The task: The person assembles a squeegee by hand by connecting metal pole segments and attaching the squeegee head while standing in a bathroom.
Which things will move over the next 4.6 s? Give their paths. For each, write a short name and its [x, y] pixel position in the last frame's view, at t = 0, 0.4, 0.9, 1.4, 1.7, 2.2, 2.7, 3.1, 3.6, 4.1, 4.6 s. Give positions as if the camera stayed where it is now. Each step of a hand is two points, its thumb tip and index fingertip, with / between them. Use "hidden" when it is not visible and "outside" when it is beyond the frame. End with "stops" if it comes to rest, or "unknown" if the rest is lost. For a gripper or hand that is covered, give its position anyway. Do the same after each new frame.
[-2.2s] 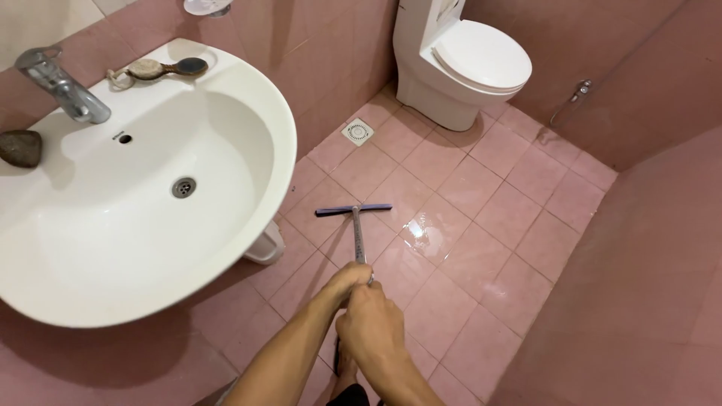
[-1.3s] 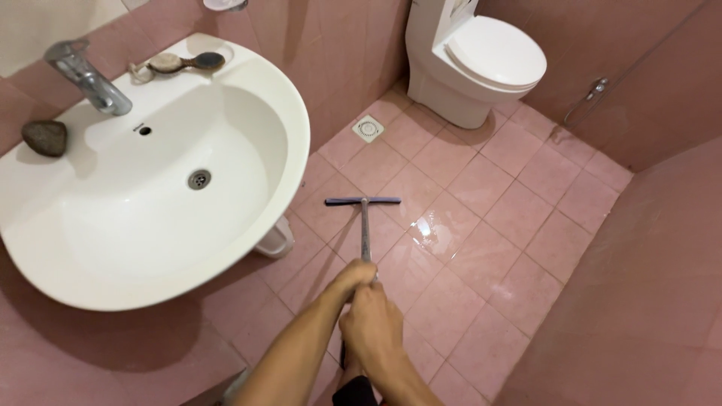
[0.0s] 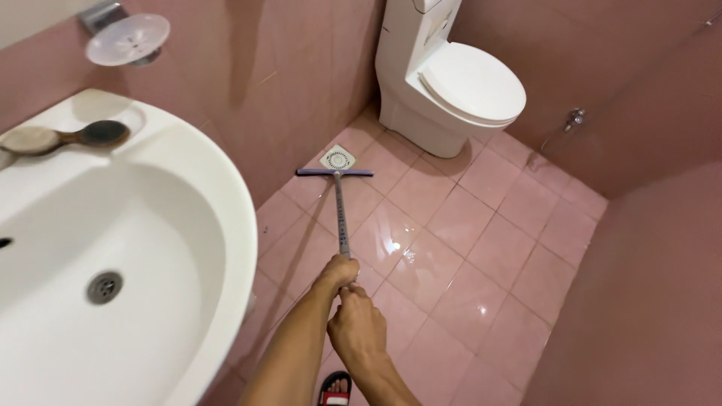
floor squeegee with metal pole and purple blade: [343, 231] [366, 223] [459, 293] [571, 322] [580, 285] [571, 233] [549, 230] [513, 198] [425, 110] [398, 72] [369, 29]
left hand: [356, 264]/[356, 271] [382, 249]/[381, 255] [454, 325]/[449, 335] [651, 261]/[649, 314] [655, 232]/[635, 249] [620, 168]/[597, 187] [589, 168]/[570, 180] [543, 129]/[524, 141] [445, 22]/[425, 33] outside outside
right hand: [345, 310]/[345, 298] [395, 277]/[389, 270] [449, 338]/[463, 286] [520, 316]/[523, 317] [532, 283]/[535, 299] [535, 256]/[537, 262] [518, 255]/[517, 256] [486, 220]/[490, 224] [407, 146]/[409, 147] [378, 107]/[380, 111] [348, 77]/[338, 80]

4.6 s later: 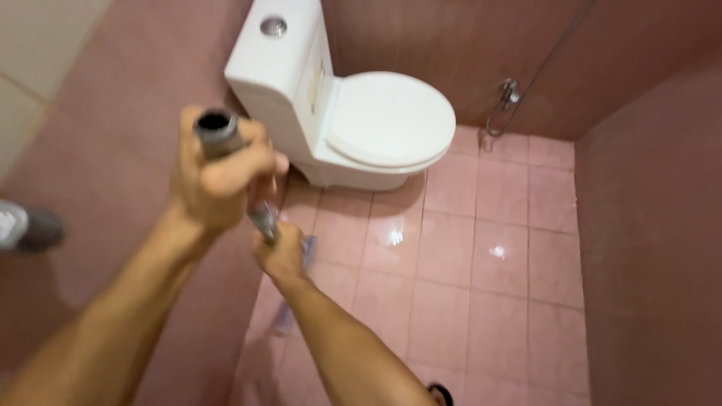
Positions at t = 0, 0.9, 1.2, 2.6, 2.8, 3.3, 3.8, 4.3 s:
floor squeegee with metal pole and purple blade: [265, 223] [538, 233] [533, 224] [324, 172] [284, 172] [270, 167] [403, 190] [514, 214]
left hand: [270, 167]/[247, 196] [539, 202]/[532, 218] [529, 187]/[523, 203] [279, 109]/[267, 129] [240, 95]/[224, 117] [250, 87]/[241, 110] [392, 114]/[387, 136] [494, 187]/[494, 203]
right hand: [270, 237]/[262, 247] [525, 250]/[523, 252] [521, 244]/[522, 245] [329, 198]/[330, 201] [289, 197]/[289, 201] [272, 193]/[273, 197] [398, 219]/[401, 222] [507, 229]/[508, 231]

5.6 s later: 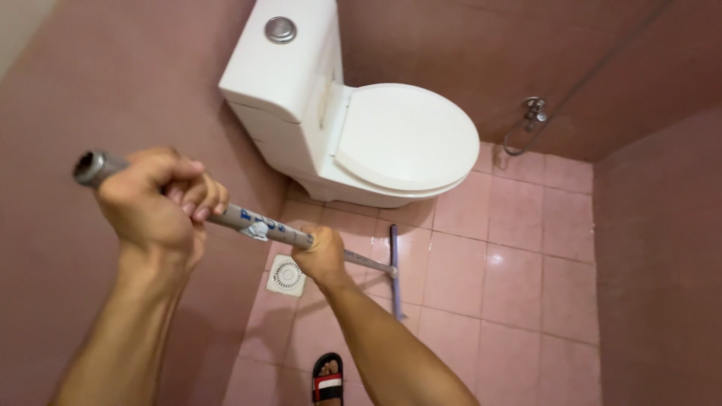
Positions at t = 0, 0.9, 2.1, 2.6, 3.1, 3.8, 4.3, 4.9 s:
floor squeegee with metal pole and purple blade: [291, 236] [355, 225] [536, 147] [457, 174] [368, 201] [260, 230] [261, 224] [504, 260]
left hand: [180, 159]/[159, 194] [316, 135]/[317, 163] [527, 96]/[523, 116] [411, 129]/[409, 150] [299, 142]/[291, 171] [136, 140]/[132, 167] [219, 132]/[229, 165] [561, 183]/[552, 209]
right hand: [300, 242]/[297, 244] [354, 241]/[355, 241] [521, 167]/[524, 170] [453, 190]/[456, 192] [372, 210]/[378, 217] [270, 235]/[268, 240] [260, 240]/[262, 240] [470, 266]/[470, 264]

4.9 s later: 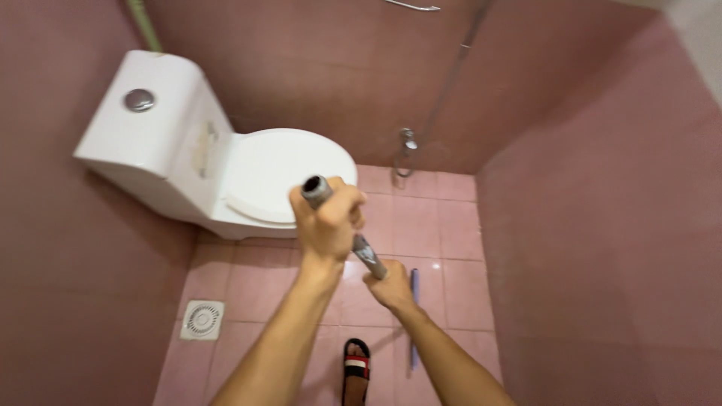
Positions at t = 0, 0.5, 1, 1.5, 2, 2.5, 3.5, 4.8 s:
floor squeegee with metal pole and purple blade: [372, 263] [498, 382] outside outside outside [245, 382] [134, 342] [122, 351]
left hand: [354, 192]/[351, 212] [534, 378]/[516, 392] outside outside [354, 388]/outside [129, 336]/[101, 378] [6, 286]/outside [48, 290]/[62, 311]
right hand: [369, 276]/[370, 275] [475, 374]/[480, 383] outside outside [387, 395]/[391, 403] [255, 363]/[257, 368] [166, 331]/[164, 329] [146, 347]/[150, 353]

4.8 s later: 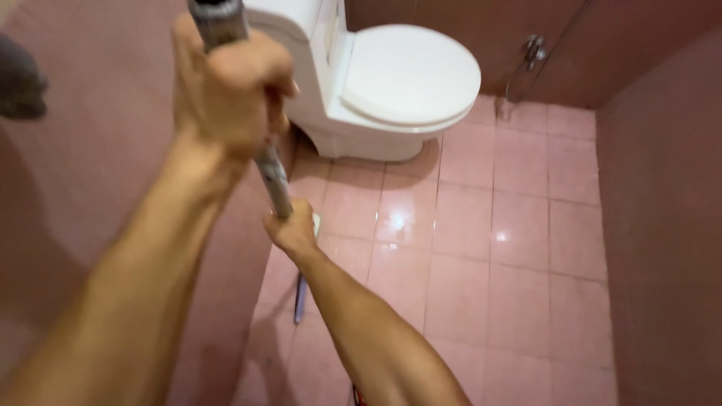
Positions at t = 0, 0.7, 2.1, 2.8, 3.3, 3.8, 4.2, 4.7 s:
floor squeegee with metal pole and purple blade: [279, 197] [524, 323] [535, 378] [318, 243] [426, 297] [352, 260] [361, 266] outside
left hand: [279, 63]/[286, 95] [583, 267]/[572, 292] [541, 327]/[519, 343] [343, 164]/[317, 195] [436, 204]/[420, 233] [344, 152]/[310, 188] [440, 206]/[413, 236] [604, 391]/[574, 402]
right hand: [273, 218]/[276, 224] [487, 316]/[493, 323] [508, 362]/[508, 369] [306, 236]/[306, 239] [406, 291]/[410, 296] [337, 249]/[334, 253] [330, 255]/[334, 259] [504, 381]/[512, 393]

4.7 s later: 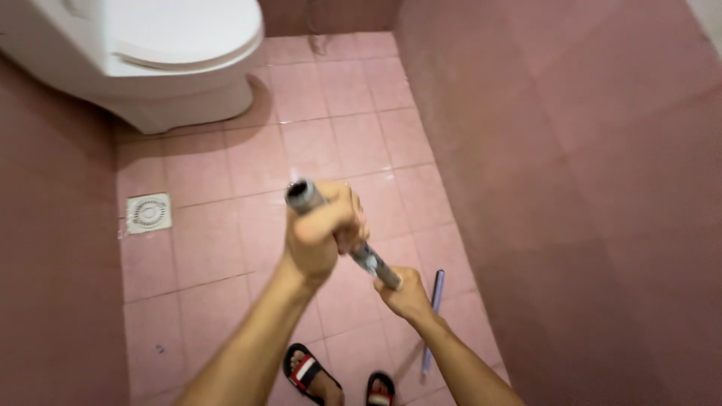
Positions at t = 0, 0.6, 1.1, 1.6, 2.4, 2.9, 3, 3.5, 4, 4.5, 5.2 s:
floor squeegee with metal pole and purple blade: [385, 274] [461, 315] [370, 311] [186, 279] [243, 284] [97, 251] [51, 250] [119, 253] [210, 353] [262, 373] outside
left hand: [352, 211]/[336, 232] [453, 295]/[447, 313] [322, 265]/[303, 284] outside [97, 191]/[67, 215] outside outside outside [201, 305]/[209, 352] [278, 381]/outside outside
right hand: [378, 280]/[386, 286] [443, 316]/[444, 322] [368, 314]/[372, 319] [215, 277]/[216, 285] [269, 286]/[273, 294] [142, 259]/[149, 267] [103, 260]/[112, 267] [152, 261]/[179, 255] [228, 338]/[222, 323] [269, 363]/[262, 352] outside/[294, 396]

